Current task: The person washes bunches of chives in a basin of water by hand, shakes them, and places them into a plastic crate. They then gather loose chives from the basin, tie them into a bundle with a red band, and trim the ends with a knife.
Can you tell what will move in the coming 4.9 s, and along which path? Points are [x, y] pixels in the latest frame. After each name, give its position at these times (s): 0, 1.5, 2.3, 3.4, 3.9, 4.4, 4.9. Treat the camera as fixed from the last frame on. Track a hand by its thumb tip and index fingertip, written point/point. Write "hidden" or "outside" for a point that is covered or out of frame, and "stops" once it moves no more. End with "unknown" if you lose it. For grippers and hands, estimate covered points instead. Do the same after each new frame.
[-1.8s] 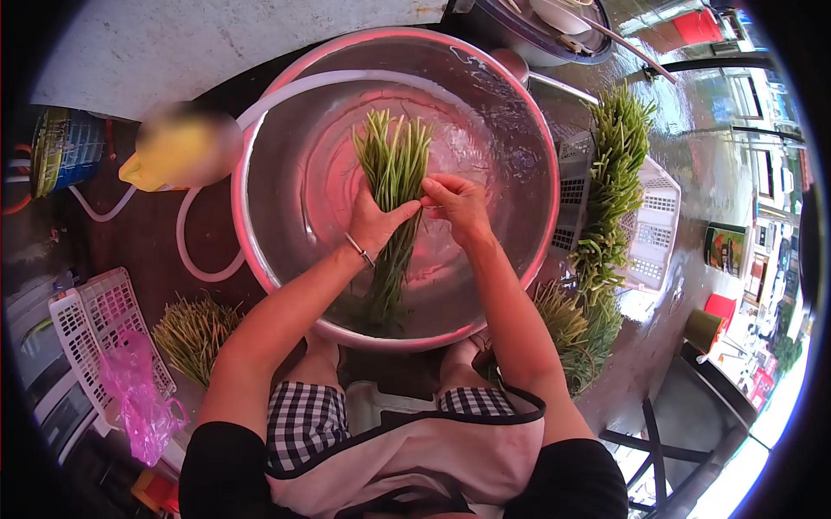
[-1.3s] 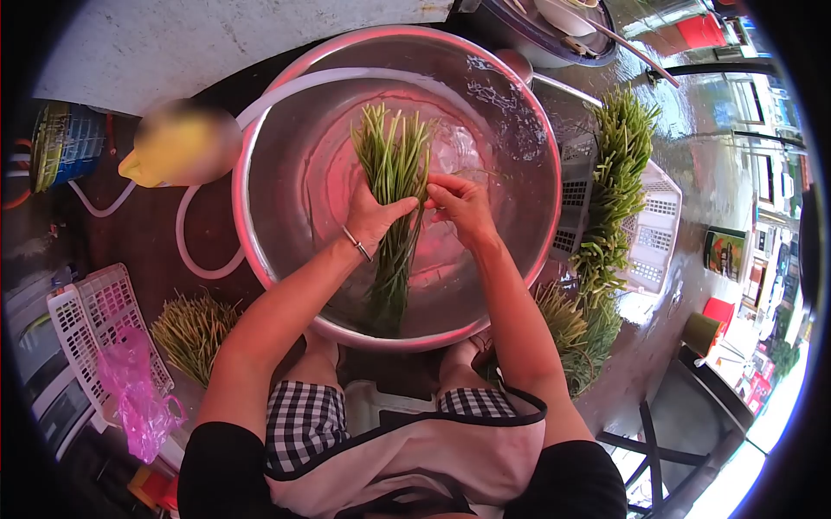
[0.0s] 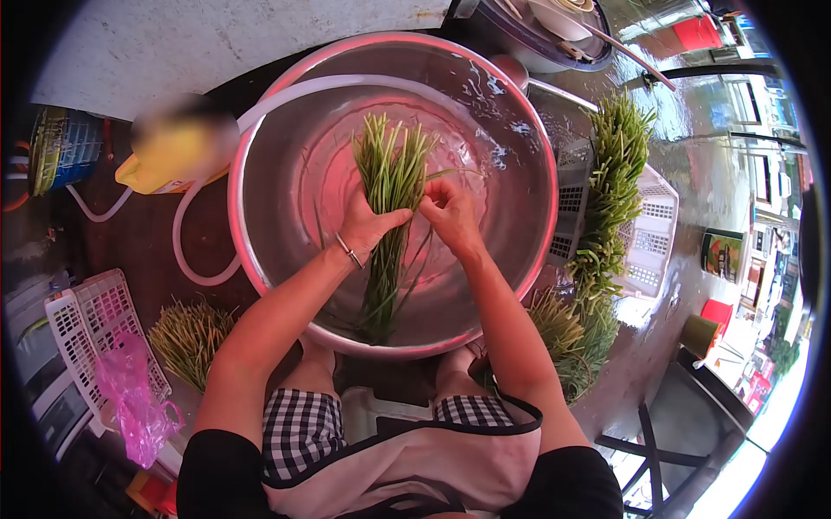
small bunch of green chives: [388, 208] [389, 233] [389, 236] [403, 170] [454, 160] [495, 146] [446, 158]
left hand: [410, 211]/[404, 182] [356, 178]/[350, 165] [390, 210]/[399, 198] [386, 144]/[390, 132] [378, 183]/[375, 178] [367, 187]/[359, 171] [406, 199]/[403, 154]
right hand: [422, 199]/[420, 193] [458, 201]/[447, 189] [406, 212]/[405, 193] [407, 202]/[408, 189] [453, 164]/[475, 158] [505, 146]/[533, 140] [445, 171]/[443, 184]

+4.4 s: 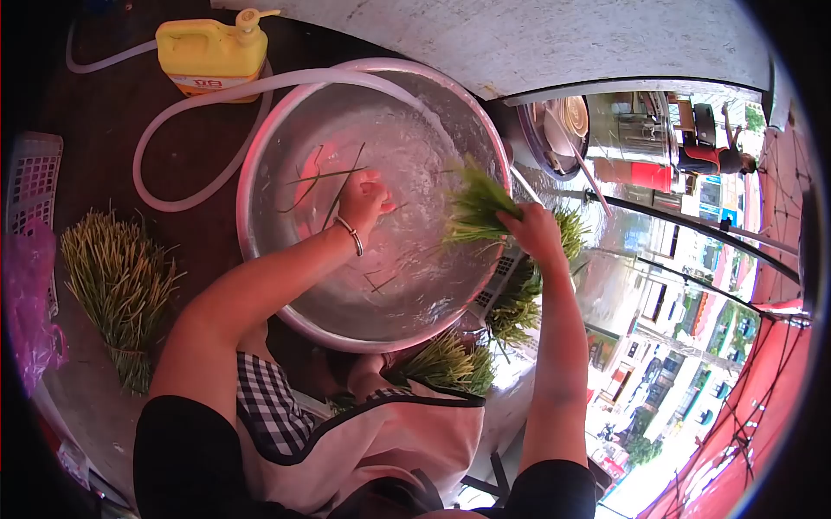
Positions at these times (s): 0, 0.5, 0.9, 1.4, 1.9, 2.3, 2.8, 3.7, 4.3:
small bunch of green chives: [491, 211] [483, 212] [440, 217] [402, 190] [416, 185] [465, 167] [465, 189] [623, 330] [508, 294]
left hand: [386, 194]/[379, 177] [461, 229]/[459, 195] [463, 208]/[470, 178] [396, 157]/[397, 150] [424, 161]/[426, 153] [481, 136]/[485, 123] [483, 170]/[483, 156] [523, 308]/[570, 283] [430, 266]/[455, 241]
right hand: [501, 216]/[516, 219] [483, 221]/[467, 226] [447, 243]/[419, 241] [458, 243]/[465, 221] [445, 259]/[454, 241] [456, 265]/[464, 251] [472, 267]/[495, 243] [628, 346]/[627, 341] [514, 296]/[528, 286]

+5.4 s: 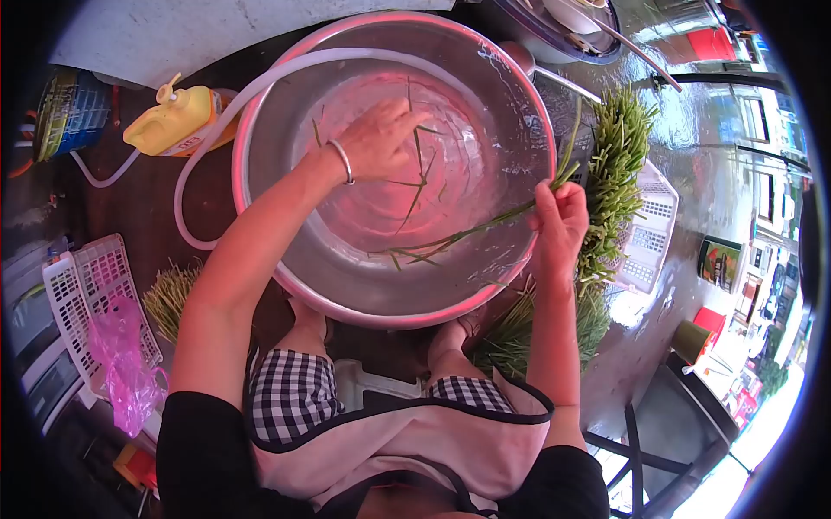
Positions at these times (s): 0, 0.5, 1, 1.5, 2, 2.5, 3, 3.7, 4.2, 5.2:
few loose chive strands: [509, 215] [427, 262] [470, 169] [406, 238] [433, 168] [733, 270] hidden hidden hidden hidden
left hand: [401, 137]/[418, 123] [355, 60]/[348, 70] [322, 77]/[342, 96] [305, 96]/[318, 109] [427, 161]/[446, 146] [381, 172]/[386, 143] [330, 219]/[334, 190] [305, 274]/[313, 259] [311, 273]/[318, 256] [312, 274]/[320, 259]
right hand: [542, 187]/[557, 194] [432, 266]/[432, 230] [466, 159]/[470, 154] [408, 241]/[417, 239] [420, 182]/[422, 171] [726, 248]/[732, 246] [622, 252]/[624, 255] [627, 246]/[625, 235] [627, 243]/[627, 238] [646, 288]/[653, 282]

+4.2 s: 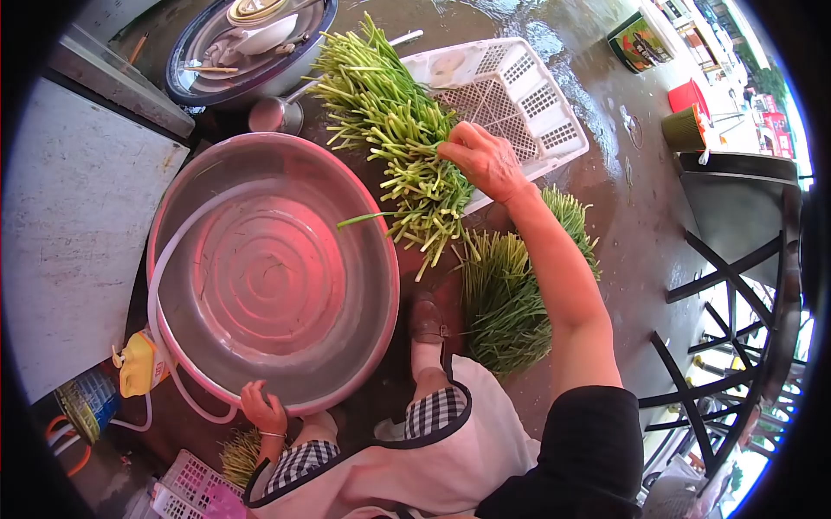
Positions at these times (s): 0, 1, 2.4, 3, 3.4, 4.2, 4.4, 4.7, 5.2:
single chive stalk: hidden hidden hidden hidden hidden hidden [508, 234] [508, 183] hidden
right hand: [455, 157]/[447, 154] [435, 219]/[426, 210] [469, 150]/[472, 151] [360, 316]/[351, 316] [416, 243]/[410, 223] [456, 256]/[451, 252] [515, 245]/[514, 237] [503, 177]/[500, 163] [575, 246]/[578, 231]

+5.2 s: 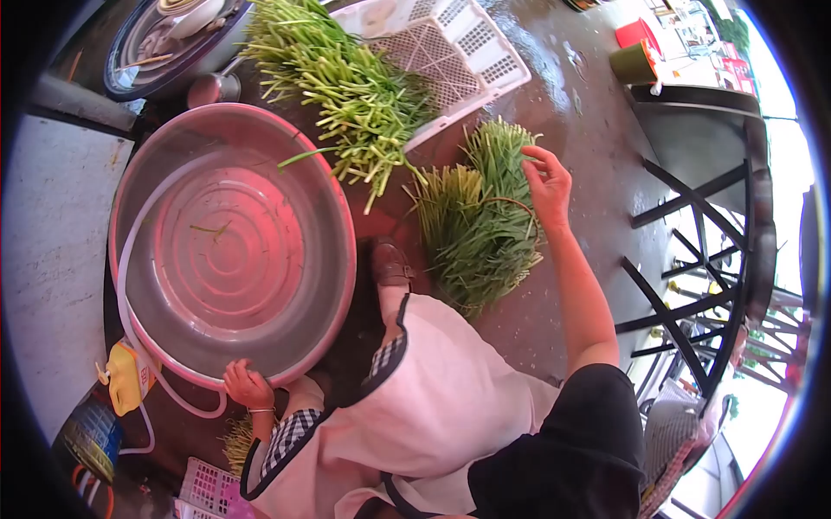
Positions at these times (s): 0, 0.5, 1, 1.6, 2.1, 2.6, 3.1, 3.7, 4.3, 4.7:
large bundle of green chives: [496, 214] [496, 214] [509, 220] [574, 185] [692, 213] [95, 283] [173, 273] [203, 279] [221, 287] [221, 287]
red tie band: [509, 202] [509, 202] [509, 202] [563, 165] [666, 180] [87, 255] [175, 261] [211, 255] [284, 294] [312, 311]
left hand: [251, 372]/[246, 362] [248, 376]/[235, 363] [257, 433]/[240, 426] [281, 452]/[263, 449] [310, 465]/[293, 464] [314, 470]/[297, 473] [284, 466]/[266, 465] [217, 304]/[197, 293] [281, 347]/[278, 341] [289, 325]/[290, 308]
right hand: [526, 164]/[526, 149] [530, 277]/[542, 224] [492, 249]/[488, 249] [610, 187]/[611, 175] unknown

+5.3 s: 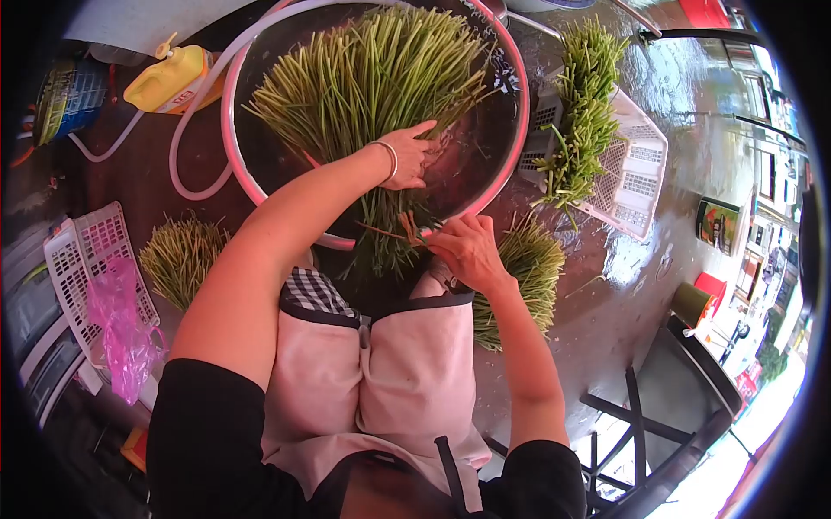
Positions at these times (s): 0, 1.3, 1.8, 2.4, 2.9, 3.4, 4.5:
large bundle of green chives: [370, 110] [355, 97] [356, 96] [349, 127] [349, 106] [352, 106] [370, 111]
left hand: [421, 187]/[414, 173] [278, 127]/[267, 111] [303, 76]/[287, 68] [298, 97]/[278, 84] [366, 101]/[384, 74] [320, 88]/[334, 66] [402, 65]/[384, 44]
right hand: [439, 250]/[435, 242] [490, 244]/[488, 223] [446, 15]/[467, 9] outside/[386, 2] [467, 109]/[489, 105] [441, 100]/[442, 95] [468, 107]/[477, 107]

